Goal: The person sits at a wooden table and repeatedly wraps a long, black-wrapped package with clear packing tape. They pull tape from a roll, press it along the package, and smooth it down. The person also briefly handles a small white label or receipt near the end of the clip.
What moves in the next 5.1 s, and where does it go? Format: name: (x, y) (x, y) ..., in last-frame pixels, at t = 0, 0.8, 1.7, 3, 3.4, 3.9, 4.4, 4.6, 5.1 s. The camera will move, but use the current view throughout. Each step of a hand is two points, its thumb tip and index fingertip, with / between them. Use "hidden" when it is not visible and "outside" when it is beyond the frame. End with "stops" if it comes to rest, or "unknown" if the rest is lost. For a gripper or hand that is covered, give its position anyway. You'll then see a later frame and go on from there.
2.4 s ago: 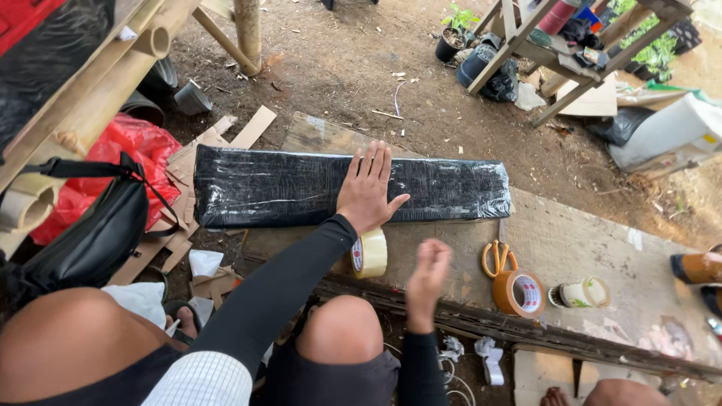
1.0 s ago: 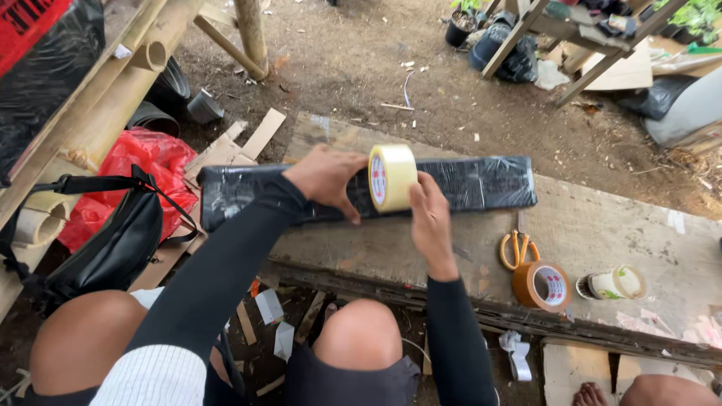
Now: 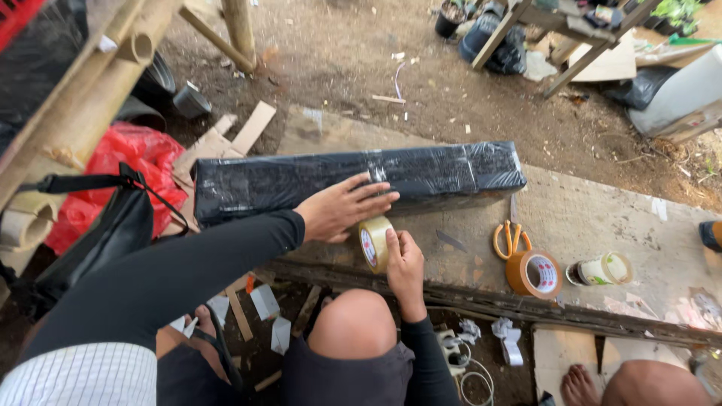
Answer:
long black-wrapped package: (359, 184) (352, 185) (352, 185) (352, 185) (352, 185) (352, 185) (352, 185) (352, 185) (348, 199)
clear packing tape roll: (376, 244) (380, 246) (375, 244) (439, 249) (481, 200) (481, 203) (456, 221) (455, 227) (455, 227)
small dark cutting blade: (451, 241) (451, 239) hidden hidden (414, 237) stops
left hand: (351, 239)/(394, 207) (389, 254)/(376, 220) (393, 255)/(376, 221) (431, 156)/(428, 130) (438, 126)/(427, 112) (438, 144)/(430, 147) (460, 172)/(437, 129) (427, 169)/(417, 122) (192, 188)/(170, 188)
right hand: (392, 233)/(385, 243) (451, 242)/(459, 231) (410, 223)/(394, 210) (423, 250)/(419, 252) (458, 197)/(444, 204) (465, 213)/(446, 219) (462, 221)/(455, 225) (512, 181)/(524, 188) (529, 170)/(522, 183)

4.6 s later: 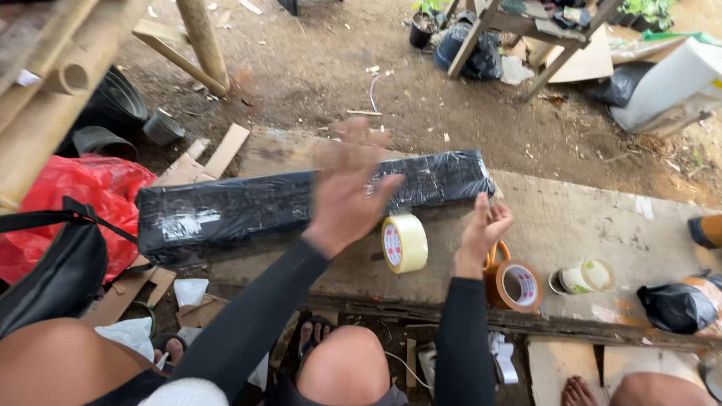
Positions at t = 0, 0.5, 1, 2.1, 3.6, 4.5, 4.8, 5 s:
long black-wrapped package: (314, 205) (313, 219) (321, 215) (315, 181) (310, 221) (312, 187) (309, 184) (307, 184)
clear packing tape roll: (404, 244) (404, 244) (404, 244) (404, 188) (409, 241) (399, 161) (403, 245) (391, 251)
left hand: (388, 184)/(375, 136) (143, 219)/(124, 220) (327, 262)/(278, 174) (374, 216)/(377, 147) (180, 212)/(119, 218) (360, 235)/(366, 153) (361, 230)/(367, 152) (371, 214)/(366, 149)
right hand: (484, 190)/(499, 196) (501, 176)/(498, 190) (493, 181)/(516, 174) (432, 185)/(415, 191) (489, 185)/(498, 188) (412, 174)/(403, 178) (424, 239)/(406, 242) (404, 242)/(385, 245)

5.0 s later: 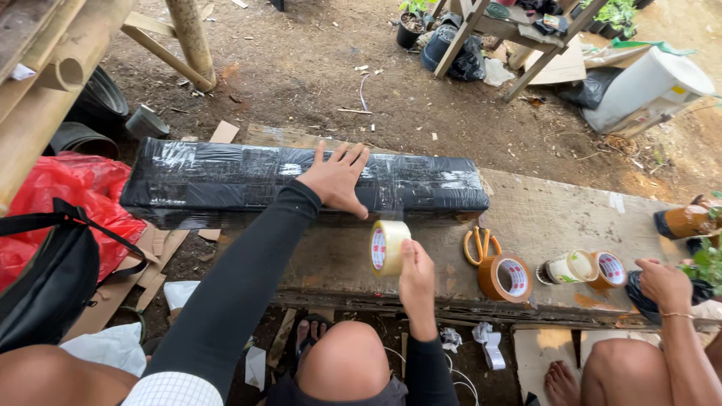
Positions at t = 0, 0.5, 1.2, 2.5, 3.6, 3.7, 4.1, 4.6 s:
long black-wrapped package: (307, 183) (302, 181) (310, 218) (309, 197) stops
clear packing tape roll: (390, 248) (396, 249) (396, 249) (388, 257) (387, 272) (387, 273) (387, 271) (372, 304)
small dark cutting blade: hidden hidden hidden hidden (402, 251) (410, 246) (392, 230) (399, 236)
left hand: (371, 212)/(364, 148) (420, 185)/(393, 142) (140, 205)/(101, 217) (373, 193)/(353, 153) (394, 274)/(386, 247) (395, 273)/(387, 248) (398, 275)/(388, 245) (383, 295)/(385, 280)
right hand: (405, 239)/(385, 242) (560, 196)/(545, 180) (483, 184)/(486, 201) (405, 256)/(398, 262) (403, 255)/(400, 246) (415, 254)/(411, 241) (406, 238)/(399, 232) (387, 240)/(368, 229)

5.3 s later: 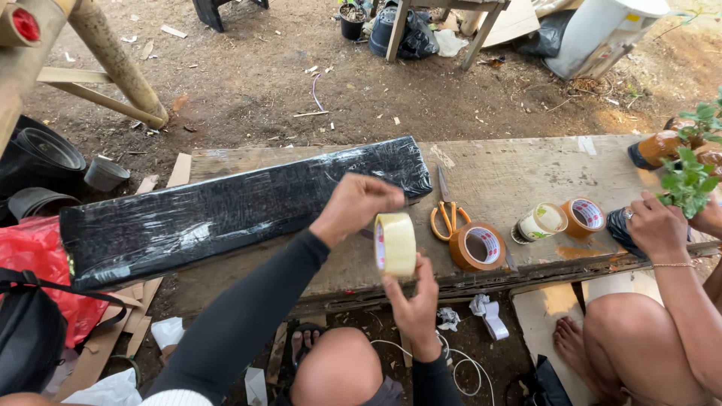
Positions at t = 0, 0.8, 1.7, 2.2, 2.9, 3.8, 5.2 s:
long black-wrapped package: (250, 211) (250, 211) (254, 211) (260, 203) (236, 222) (240, 205) (232, 179)
clear packing tape roll: (395, 244) (435, 197) (413, 231) (413, 231) (413, 231) (405, 238) (403, 178)
left hand: (398, 196)/(401, 195) (416, 132)/(395, 132) (278, 190)/(223, 164) (83, 240)/(60, 237) (390, 245)/(412, 168) (366, 228)/(391, 144) (384, 207)/(375, 137)
right hand: (388, 274)/(399, 258) (441, 205)/(428, 214) (416, 168)/(445, 152) (399, 160)/(404, 156) (468, 127)/(447, 142) (428, 226)/(412, 230) (432, 155)/(419, 166)

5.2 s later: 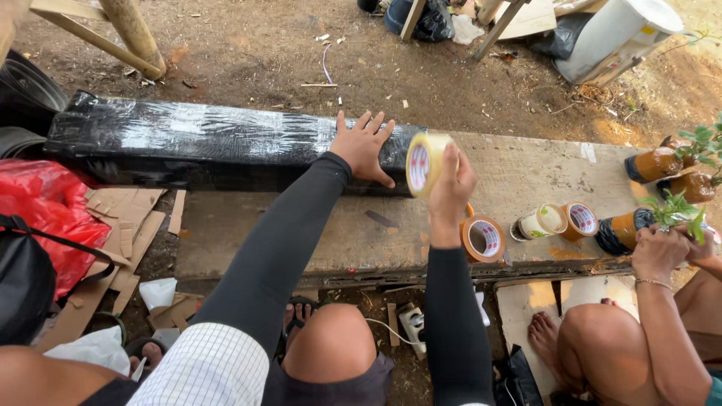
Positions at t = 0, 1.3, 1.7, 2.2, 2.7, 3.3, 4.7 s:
long black-wrapped package: (239, 144) (247, 187) (256, 163) (259, 121) (259, 143) (244, 163) (244, 163)
clear packing tape roll: (429, 165) (429, 236) (434, 189) (447, 131) (422, 222) (415, 248) (406, 250)
small dark cutting blade: (381, 219) (381, 219) (381, 219) (381, 219) (381, 219) hidden (353, 227)
left hand: (391, 191)/(390, 119) (328, 211)/(366, 155) (381, 208)/(407, 132) (378, 179)/(406, 100) (376, 193)/(408, 122) (393, 225)/(435, 211) (441, 243)/(423, 208)
right hand: (450, 145)/(433, 154) (443, 225)/(428, 225) (456, 165)/(433, 172) (469, 112)/(450, 123) (436, 215)/(420, 221) (421, 246)/(409, 247) (414, 226)/(411, 216)

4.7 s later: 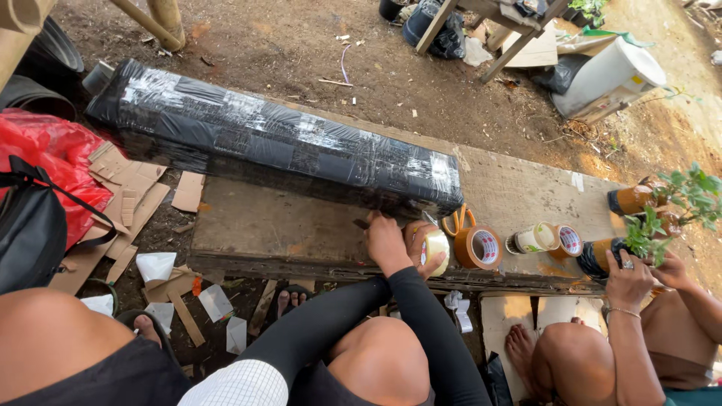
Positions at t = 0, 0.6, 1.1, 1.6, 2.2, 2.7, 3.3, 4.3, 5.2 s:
long black-wrapped package: (276, 143) (276, 143) (276, 143) (276, 143) (276, 143) (276, 143) (276, 143) (292, 155) (111, 200)
clear packing tape roll: (428, 248) (429, 252) (416, 248) (413, 248) (387, 270) (344, 265) (391, 250) (402, 256) hidden
left hand: (449, 247)/(435, 212) (444, 252)/(428, 219) (436, 252)/(422, 222) (434, 253)/(427, 227) (414, 278)/(409, 260) (363, 278)/(368, 232) (125, 151)/(102, 140) (119, 142)/(122, 163) (136, 378)/(147, 365)
right hand: (419, 230)/(418, 220) (391, 232)/(387, 218) (442, 226)/(437, 219) (438, 235)/(434, 229) (445, 224)/(431, 212) (415, 227)/(398, 223) (394, 250)/(405, 235) (457, 123)/(457, 149) unknown

